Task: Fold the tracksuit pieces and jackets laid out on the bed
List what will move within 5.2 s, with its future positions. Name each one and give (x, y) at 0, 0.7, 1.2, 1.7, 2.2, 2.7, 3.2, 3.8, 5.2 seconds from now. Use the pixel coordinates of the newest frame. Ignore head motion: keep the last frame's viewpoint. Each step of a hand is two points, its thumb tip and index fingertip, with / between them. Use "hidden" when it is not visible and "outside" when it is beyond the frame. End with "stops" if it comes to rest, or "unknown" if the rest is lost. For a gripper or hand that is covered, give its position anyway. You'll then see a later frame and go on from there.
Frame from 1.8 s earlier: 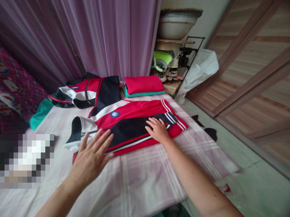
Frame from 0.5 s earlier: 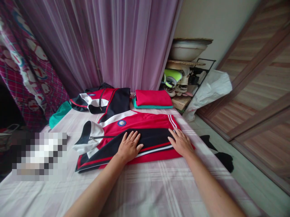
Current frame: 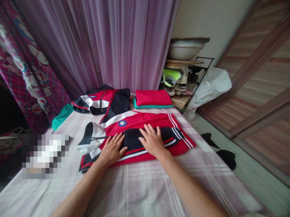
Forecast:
left hand: (127, 148)/(125, 136) (126, 147)/(126, 135) (107, 144)/(108, 137) (104, 129)/(104, 124) (103, 130)/(100, 126) (117, 136)/(116, 129) (130, 149)/(130, 138) (130, 149)/(130, 138) (131, 152)/(132, 139)
right hand: (142, 138)/(141, 129) (169, 135)/(167, 128) (169, 135)/(168, 129) (170, 135)/(168, 129) (169, 135)/(168, 129) (169, 134)/(168, 129) (144, 142)/(142, 134) (166, 127)/(164, 125) (134, 111)/(135, 111)

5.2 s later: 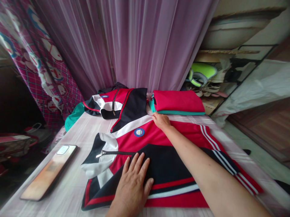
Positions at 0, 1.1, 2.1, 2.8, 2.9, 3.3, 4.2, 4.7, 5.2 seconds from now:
left hand: (151, 180)/(151, 159) (151, 177)/(150, 159) (150, 175)/(149, 157) (116, 128)/(112, 127) (117, 127)/(111, 127) (114, 126)/(110, 127) (150, 134)/(150, 127) (163, 137)/(162, 130) (154, 180)/(155, 161)
right hand: (153, 117)/(152, 116) (178, 130)/(178, 125) (167, 149)/(164, 138) (169, 158)/(166, 149) stops

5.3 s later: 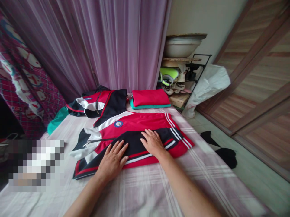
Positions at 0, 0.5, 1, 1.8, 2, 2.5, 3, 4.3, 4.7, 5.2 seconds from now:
left hand: (127, 157)/(129, 144) (125, 156)/(127, 147) (113, 162)/(117, 154) (110, 164)/(113, 157) (109, 164)/(113, 157) (109, 165)/(113, 157) (109, 165)/(113, 158) (108, 163)/(112, 158) (95, 161)/(96, 155) (94, 157)/(93, 157)
right hand: (144, 138)/(143, 132) (169, 135)/(168, 131) (175, 143)/(172, 138) (174, 146)/(172, 142) (174, 147)/(171, 143) (174, 147)/(171, 143) (174, 147)/(171, 143) (175, 148)/(172, 143) (178, 138)/(178, 134) (176, 132)/(177, 129)

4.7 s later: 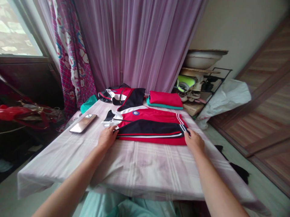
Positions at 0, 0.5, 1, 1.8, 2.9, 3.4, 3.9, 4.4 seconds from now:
red, navy and white track jacket: (148, 124) (147, 123) (147, 122) (145, 118) stops
left hand: (117, 131)/(118, 129) (117, 128)/(115, 129) (118, 128)/(119, 126) (133, 134)/(134, 127) stops
right hand: (184, 132)/(185, 130) (183, 127)/(185, 126) (175, 122)/(176, 118) (138, 129)/(137, 123) (138, 130)/(137, 124) (138, 130)/(137, 124) (138, 130)/(137, 124) (140, 127)/(139, 122)

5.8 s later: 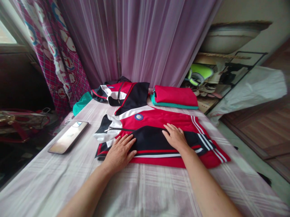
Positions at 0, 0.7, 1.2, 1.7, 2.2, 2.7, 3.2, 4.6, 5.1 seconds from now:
right hand: (164, 131)/(163, 126) (171, 128)/(174, 124) (172, 129)/(173, 124) (150, 136)/(148, 128) (183, 123)/(179, 123) (199, 113)/(199, 127) (183, 117)/(185, 129) (161, 125)/(164, 136) (160, 126)/(162, 136)

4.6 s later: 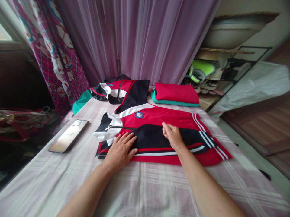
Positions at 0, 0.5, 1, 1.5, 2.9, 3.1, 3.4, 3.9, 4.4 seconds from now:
red, navy and white track jacket: (155, 130) (155, 130) (155, 130) (155, 130) (155, 132) (157, 130) (153, 137) (153, 140) (153, 140)
left hand: (137, 149)/(137, 138) (136, 150)/(136, 138) (136, 149)/(136, 138) (135, 149)/(137, 138) (128, 97)/(125, 99) (124, 97)/(121, 100) (120, 116)/(115, 118) (116, 123)/(114, 124) (143, 129)/(144, 123)
right hand: (161, 122)/(165, 134) (160, 124)/(163, 134) (158, 125)/(160, 135) (156, 126)/(159, 136) (187, 111)/(185, 113) (192, 113)/(190, 115) (201, 128)/(196, 129) (203, 126)/(200, 128) (184, 125)/(184, 120)

